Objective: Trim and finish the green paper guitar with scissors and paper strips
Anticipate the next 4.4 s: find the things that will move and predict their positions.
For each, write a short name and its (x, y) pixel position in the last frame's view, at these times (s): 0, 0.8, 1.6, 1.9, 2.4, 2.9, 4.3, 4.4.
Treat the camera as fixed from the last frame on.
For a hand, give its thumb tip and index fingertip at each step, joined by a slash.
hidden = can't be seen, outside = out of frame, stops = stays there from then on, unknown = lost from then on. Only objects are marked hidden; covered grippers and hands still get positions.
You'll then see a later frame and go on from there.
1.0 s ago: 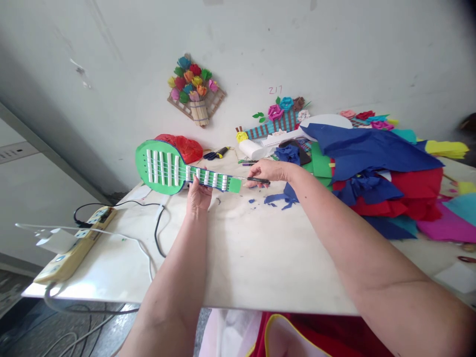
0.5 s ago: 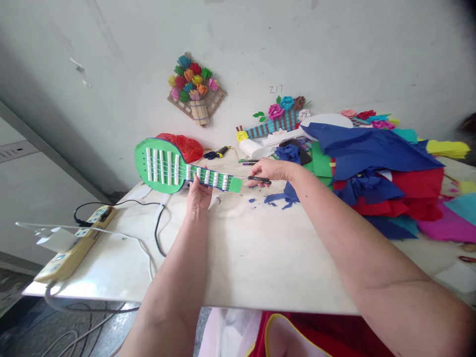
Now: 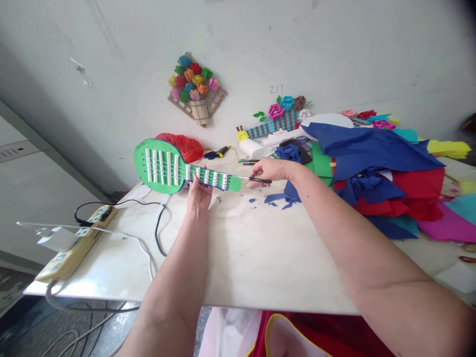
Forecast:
right hand: (250, 189)/(252, 185) (250, 189)/(251, 185) (251, 188)/(250, 184) (250, 186)/(248, 185) (254, 186)/(248, 179) (255, 181)/(248, 174) (257, 177)/(249, 169) (257, 176)/(249, 169)

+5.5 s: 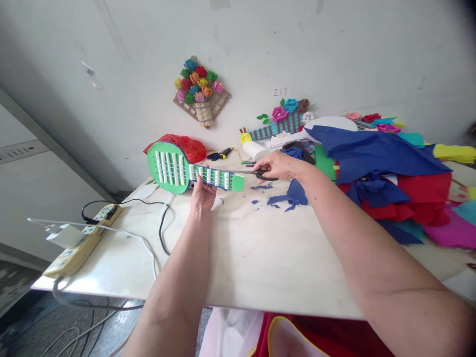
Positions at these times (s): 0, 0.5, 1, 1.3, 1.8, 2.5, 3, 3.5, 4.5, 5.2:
right hand: (259, 180)/(252, 175) (258, 184)/(254, 178) (257, 186)/(252, 181) (255, 187)/(252, 182) stops

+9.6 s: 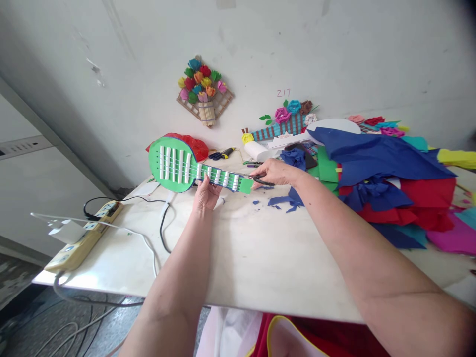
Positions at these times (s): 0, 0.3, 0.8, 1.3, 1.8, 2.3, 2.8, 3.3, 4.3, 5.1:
right hand: (254, 188)/(249, 181) (253, 189)/(249, 185) (252, 189)/(248, 184) (250, 189)/(246, 178) (248, 189)/(246, 177) (248, 189)/(245, 179) (248, 188)/(245, 177) (246, 189)/(244, 177) stops

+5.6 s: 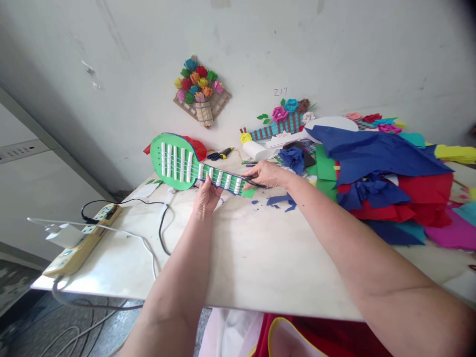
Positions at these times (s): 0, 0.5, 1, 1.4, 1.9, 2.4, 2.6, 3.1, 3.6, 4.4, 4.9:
black-handled scissors: (244, 178) (249, 171) (257, 182) (259, 189) (259, 189) (259, 189) (259, 189) (259, 189) (261, 187) (250, 175) (246, 170)
left hand: (209, 175)/(210, 172) (211, 175)/(211, 171) (214, 176)/(213, 173) (217, 177)/(216, 176) (220, 178)/(219, 176) (217, 177)/(216, 174) (216, 177)/(216, 174) (214, 176)/(212, 174) (212, 175)/(210, 174) (211, 175)/(210, 174) (218, 181)/(217, 176)
right hand: (244, 189)/(240, 180) (246, 180)/(246, 175) (259, 188)/(261, 185) (260, 183)/(256, 181) (243, 184)/(229, 181) (242, 184)/(242, 185) (243, 184)/(244, 184) (254, 185)/(252, 186) (265, 191)/(260, 185) (242, 185)/(246, 173) (242, 183)/(245, 171)

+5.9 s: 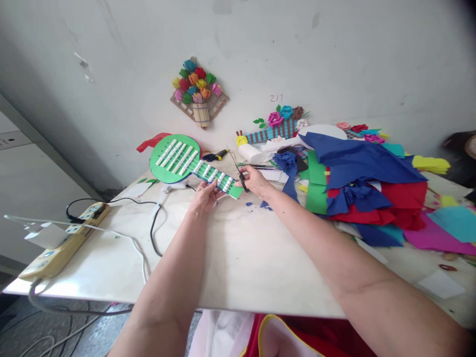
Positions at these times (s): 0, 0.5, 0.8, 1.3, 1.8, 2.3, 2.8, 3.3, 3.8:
green paper guitar: (190, 166) (183, 167) (183, 167) (182, 170) (181, 170) (181, 170) (184, 169) (184, 165) (184, 164)
black-handled scissors: (239, 173) (245, 181) (248, 181) (253, 180) (253, 179) (252, 179) (249, 181) (243, 179) (241, 179)
right hand: (233, 184)/(239, 173) (243, 190)/(245, 185) (245, 190)/(247, 187) (252, 189)/(251, 184) (252, 189)/(251, 185) (252, 188)/(250, 184) (249, 191)/(247, 184) (246, 191)/(245, 179) (244, 193)/(244, 178)

